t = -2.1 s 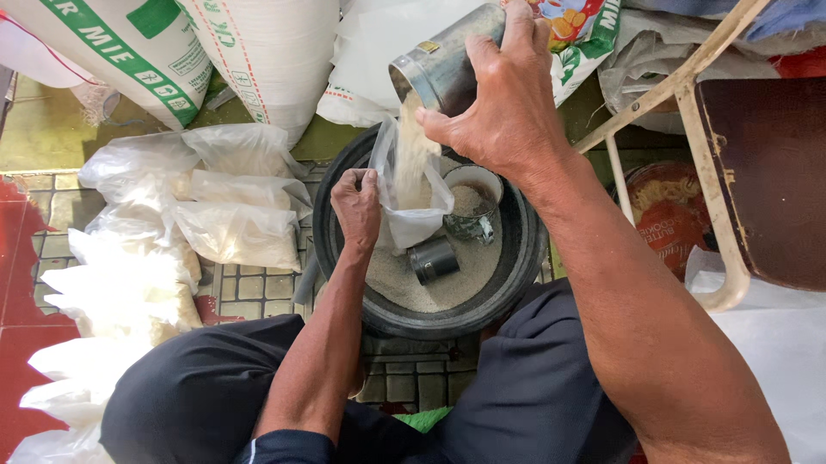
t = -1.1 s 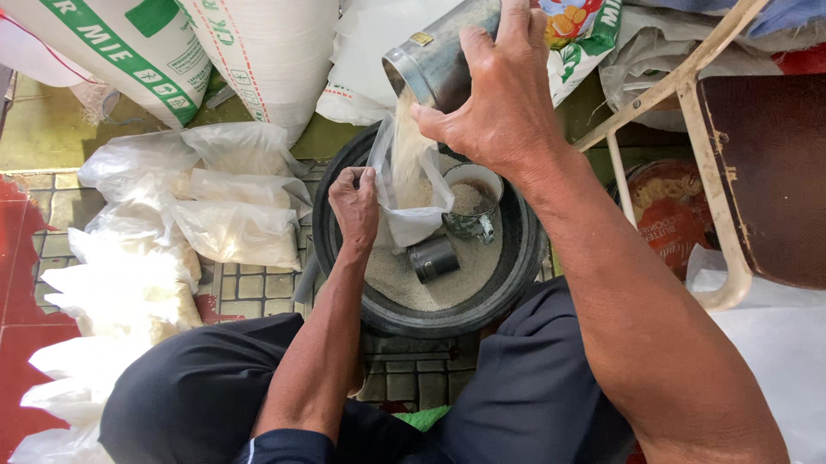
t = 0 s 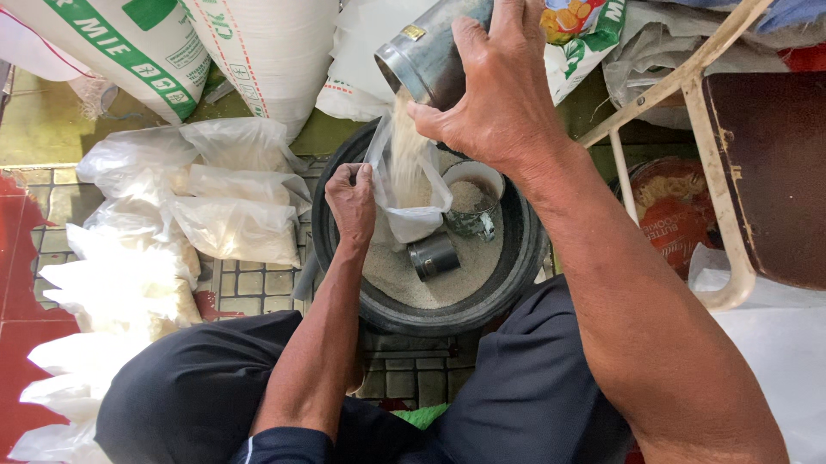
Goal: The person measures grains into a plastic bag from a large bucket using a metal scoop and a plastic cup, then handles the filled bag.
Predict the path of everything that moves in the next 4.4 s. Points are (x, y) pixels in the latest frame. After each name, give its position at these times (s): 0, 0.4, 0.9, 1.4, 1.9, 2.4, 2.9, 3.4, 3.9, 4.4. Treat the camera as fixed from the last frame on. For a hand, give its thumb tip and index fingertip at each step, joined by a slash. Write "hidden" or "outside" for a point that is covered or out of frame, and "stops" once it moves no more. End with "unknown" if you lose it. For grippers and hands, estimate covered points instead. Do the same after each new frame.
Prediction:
large metal measuring scoop: (435, 52) (429, 51) (423, 49) (424, 46) (427, 49) (424, 50) (423, 50) (426, 48) (429, 56) (419, 65)
right hand: (412, 111)/(465, 51) (403, 110)/(458, 51) (400, 113)/(452, 48) (404, 108)/(452, 34) (403, 113)/(452, 38) (404, 114)/(453, 37) (407, 116)/(451, 33) (410, 112)/(453, 26) (417, 120)/(454, 26) (418, 132)/(447, 48)

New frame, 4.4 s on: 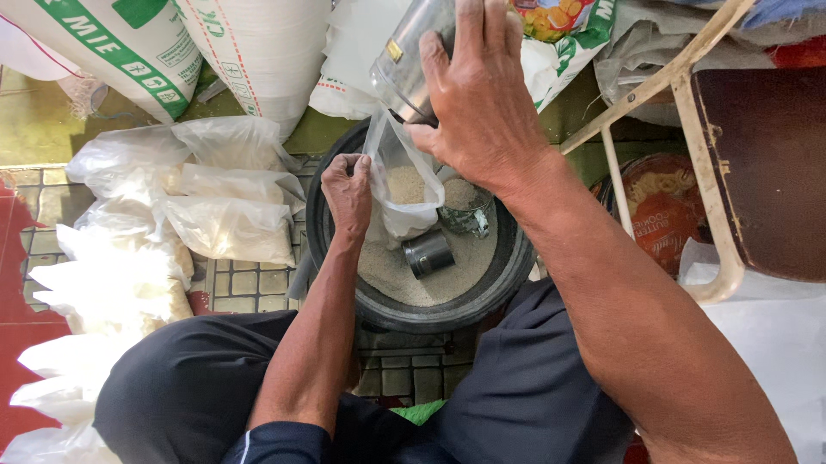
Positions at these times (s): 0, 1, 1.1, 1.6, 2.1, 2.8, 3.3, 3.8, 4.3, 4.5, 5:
large metal measuring scoop: (413, 58) (456, 249) (455, 250) (459, 264) stops
clear plastic bag of grain: (404, 183) (401, 184) (402, 180) (401, 178) (402, 180) (374, 161) (383, 158) (365, 168) (346, 140) (330, 118) (337, 107)
left hand: (365, 158)/(367, 163) (382, 178)/(366, 193) (387, 186)/(371, 198) (379, 203)/(367, 183) (418, 233)/(418, 228) (313, 185)/(303, 203) (331, 149)/(305, 134) (354, 193)/(334, 166) (313, 151)/(319, 180) (281, 124)/(293, 147) (357, 209)/(404, 190)
right hand: (413, 127)/(441, 42) (448, 259)/(478, 240) (447, 257)/(473, 241) (429, 163)/(453, 153) (390, 120)/(400, 114) (441, 75)/(459, 104) (420, 180)/(422, 147) (407, 199)/(407, 167) (402, 159)/(414, 180) (398, 143)/(410, 167) (407, 110)/(436, 149)

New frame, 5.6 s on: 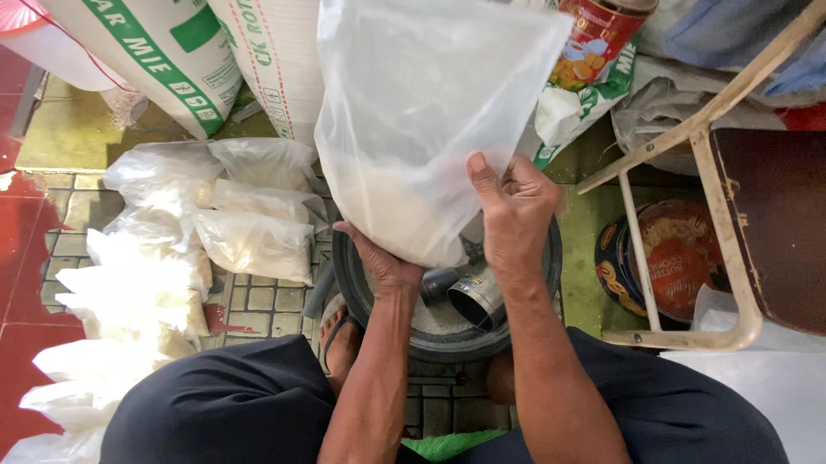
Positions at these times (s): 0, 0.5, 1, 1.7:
clear plastic bag of grain: (416, 139) (422, 165) (429, 163) (414, 214)
left hand: (335, 213)/(370, 177) (332, 220)/(368, 192) (333, 221)/(373, 193) (333, 223)/(387, 198)
right hand: (470, 154)/(469, 176) (448, 187)/(450, 189) (493, 176)/(462, 163) (443, 175)/(463, 157)

